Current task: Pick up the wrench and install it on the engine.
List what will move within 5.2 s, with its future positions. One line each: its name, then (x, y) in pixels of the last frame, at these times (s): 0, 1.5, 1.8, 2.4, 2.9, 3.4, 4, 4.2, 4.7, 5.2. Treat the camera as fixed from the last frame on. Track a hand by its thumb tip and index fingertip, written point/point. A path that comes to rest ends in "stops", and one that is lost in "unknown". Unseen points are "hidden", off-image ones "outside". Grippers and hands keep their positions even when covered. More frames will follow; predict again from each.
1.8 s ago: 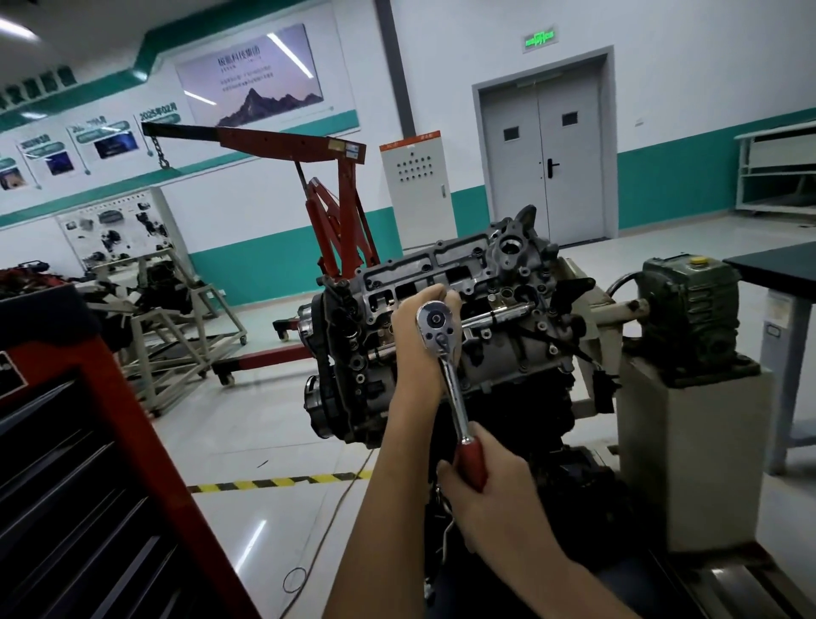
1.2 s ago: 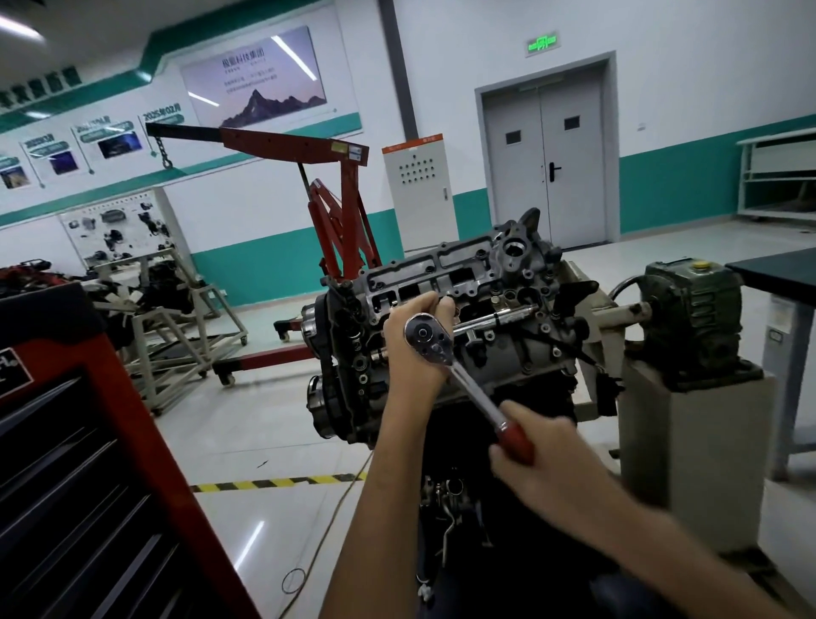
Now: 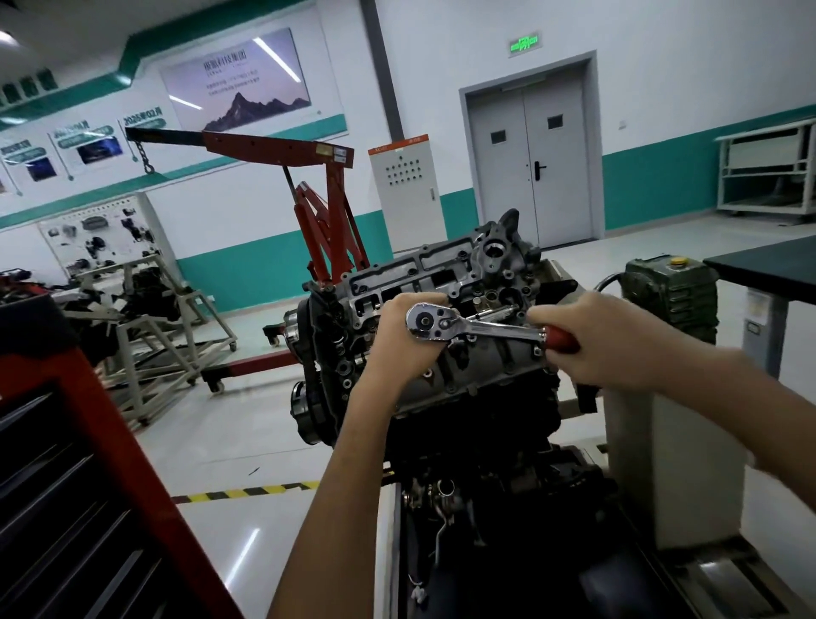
ratchet wrench with red handle: (493, 331) (485, 325) (431, 399) (455, 365) (483, 324) (425, 394) (420, 403) (452, 369) (436, 391) (472, 343)
left hand: (455, 315)/(438, 338) (442, 308)/(432, 322) (426, 303)/(417, 322) (422, 303)/(412, 327) (438, 313)/(432, 323) (418, 310)/(414, 330) (420, 304)/(415, 332) (420, 318)/(410, 331) (423, 301)/(414, 322) (433, 305)/(421, 327)
right hand: (543, 348)/(537, 347) (536, 335)/(531, 333) (422, 469)/(435, 469) (487, 424)/(490, 421) (534, 348)/(530, 349) (430, 465)/(433, 461) (413, 476)/(428, 474) (497, 421)/(490, 421) (437, 457)/(449, 460) (521, 380)/(518, 376)

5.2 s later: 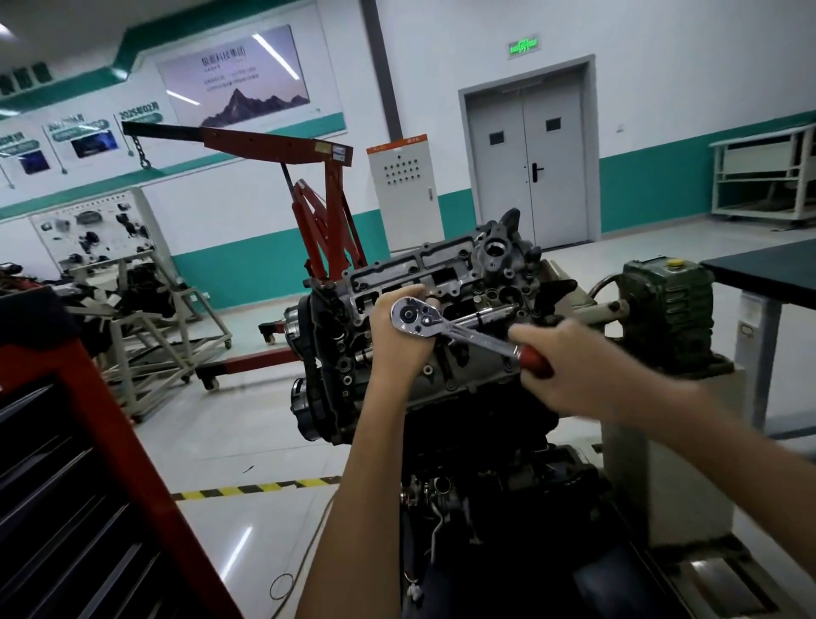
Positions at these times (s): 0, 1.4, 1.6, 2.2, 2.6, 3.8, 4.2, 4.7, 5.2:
ratchet wrench with red handle: (474, 338) (483, 319) (457, 374) (472, 344) (451, 362) (453, 378) (475, 326) (426, 387) (447, 382)
left hand: (437, 300)/(425, 321) (435, 304)/(425, 317) (437, 297)/(435, 317) (432, 298)/(422, 320) (423, 302)/(428, 314) (426, 295)/(430, 307) (424, 308)/(418, 315) (419, 306)/(421, 326) (430, 299)/(422, 321)
right hand: (523, 375)/(520, 371) (536, 341)/(532, 339) (462, 439)/(475, 441) (517, 383)/(513, 378) (484, 423)/(476, 416) (460, 442)/(471, 439) (527, 359)/(522, 363) (440, 459)/(439, 453) (458, 456)/(471, 453)

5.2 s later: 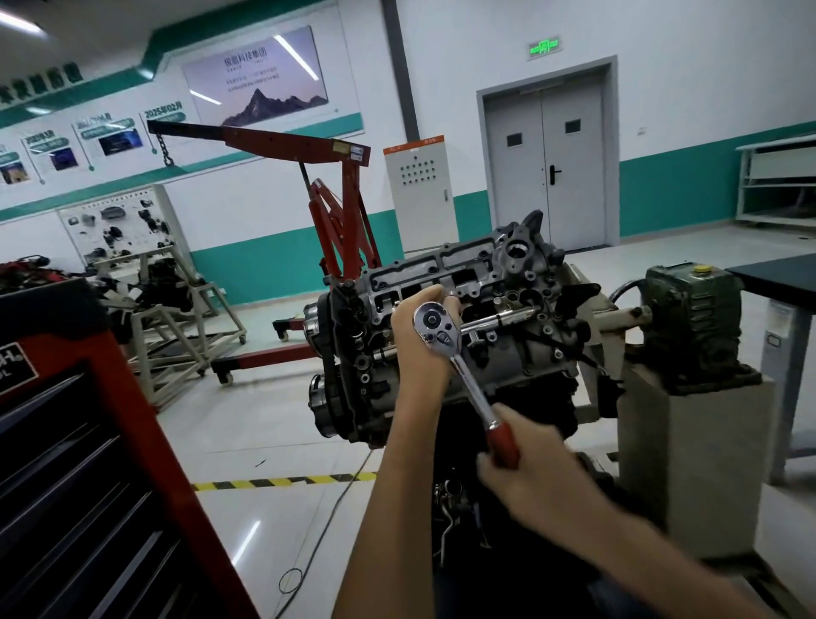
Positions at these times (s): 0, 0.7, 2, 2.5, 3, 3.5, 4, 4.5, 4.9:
ratchet wrench with red handle: (469, 384) (475, 382) (487, 359) (499, 323) (442, 390) (473, 380) (510, 329) (466, 388) (495, 363)
right hand: (478, 458)/(493, 456) (481, 453)/(495, 453) (524, 416)/(518, 408) (554, 350)/(541, 344) (442, 460)/(445, 450) (490, 445)/(499, 434) (567, 348)/(560, 348) (476, 459)/(474, 443) (533, 416)/(532, 402)

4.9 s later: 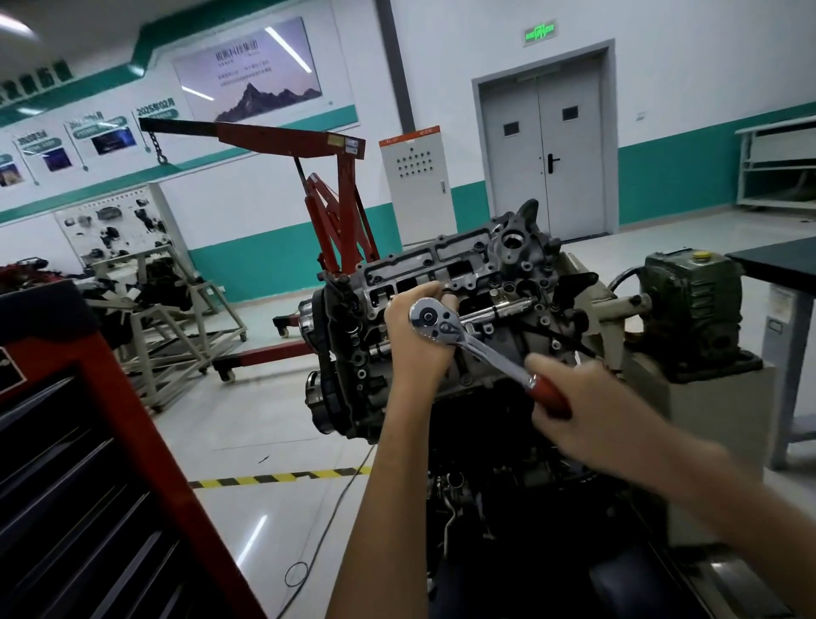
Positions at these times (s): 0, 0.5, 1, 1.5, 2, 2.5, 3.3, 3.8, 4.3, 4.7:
ratchet wrench with red handle: (491, 356) (493, 335) (445, 390) (477, 366) (508, 314) (462, 375) (483, 347) (453, 377) (487, 340) (469, 365)
left hand: (451, 294)/(446, 324) (455, 301)/(451, 317) (439, 293)/(445, 312) (441, 297)/(443, 320) (455, 303)/(450, 322) (442, 297)/(438, 313) (446, 295)/(443, 318) (444, 289)/(440, 305) (448, 297)/(438, 321) (443, 297)/(446, 314)
right hand: (530, 409)/(529, 395) (549, 378)/(535, 372) (434, 465)/(441, 460) (506, 428)/(502, 410) (565, 337)/(555, 333) (480, 447)/(479, 437) (526, 408)/(513, 400) (446, 457)/(459, 452) (531, 388)/(520, 371) (494, 437)/(490, 428)

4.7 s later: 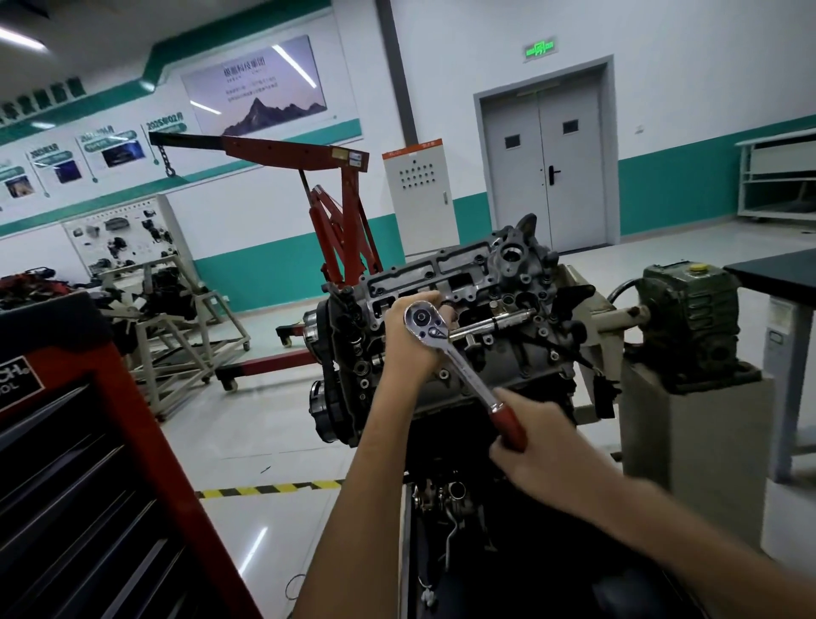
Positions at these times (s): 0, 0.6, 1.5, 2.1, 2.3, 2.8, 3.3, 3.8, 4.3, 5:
ratchet wrench with red handle: (468, 375) (448, 389) (480, 359) (459, 380) (485, 337) (455, 384) (442, 397) (488, 335) (464, 372) (479, 370)
left hand: (443, 310)/(446, 326) (442, 305)/(447, 313) (447, 300)/(435, 330) (442, 301)/(431, 331) (442, 302)/(429, 334) (440, 300)/(424, 335) (426, 293)/(420, 333) (440, 295)/(430, 334) (431, 301)/(414, 346) (447, 302)/(435, 339)
right hand: (492, 445)/(488, 437) (444, 465)/(452, 455) (523, 417)/(512, 411) (478, 451)/(482, 438) (539, 367)/(518, 349) (478, 455)/(470, 432) (448, 468)/(457, 457) (546, 349)/(531, 343) (510, 428)/(495, 420) (522, 430)/(510, 417)

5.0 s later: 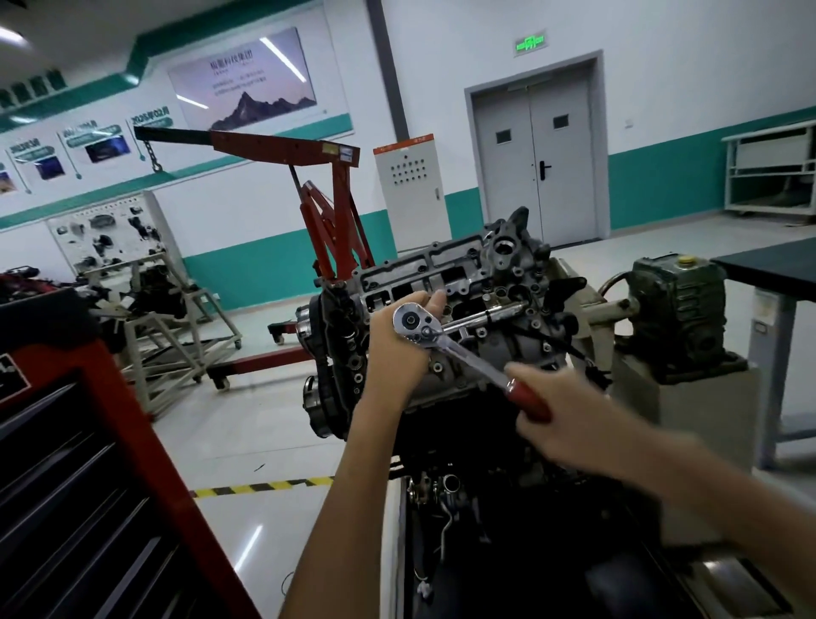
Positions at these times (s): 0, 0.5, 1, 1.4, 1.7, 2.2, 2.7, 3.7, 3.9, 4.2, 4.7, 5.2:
ratchet wrench with red handle: (473, 361) (456, 393) (483, 348) (464, 386) (491, 333) (471, 377) (471, 390) (468, 371) (501, 322) (461, 395) (490, 333) (464, 374)
left hand: (440, 294)/(428, 332) (446, 286)/(443, 329) (449, 308)/(441, 336) (446, 295)/(442, 333) (452, 300)/(445, 331) (446, 300)/(439, 327) (446, 297)/(445, 330) (436, 303)/(442, 320) (450, 313)/(438, 334) (440, 300)/(442, 324) (451, 309)/(439, 328) (435, 307)/(427, 322)
right hand: (516, 420)/(504, 408) (455, 469)/(467, 460) (537, 383)/(519, 370) (485, 459)/(487, 450) (548, 352)/(529, 340) (508, 440)/(503, 433) (478, 463)/(487, 455) (505, 435)/(501, 425) (556, 337)/(542, 325) (451, 473)/(457, 465) (547, 353)/(533, 342) (502, 431)/(492, 418)

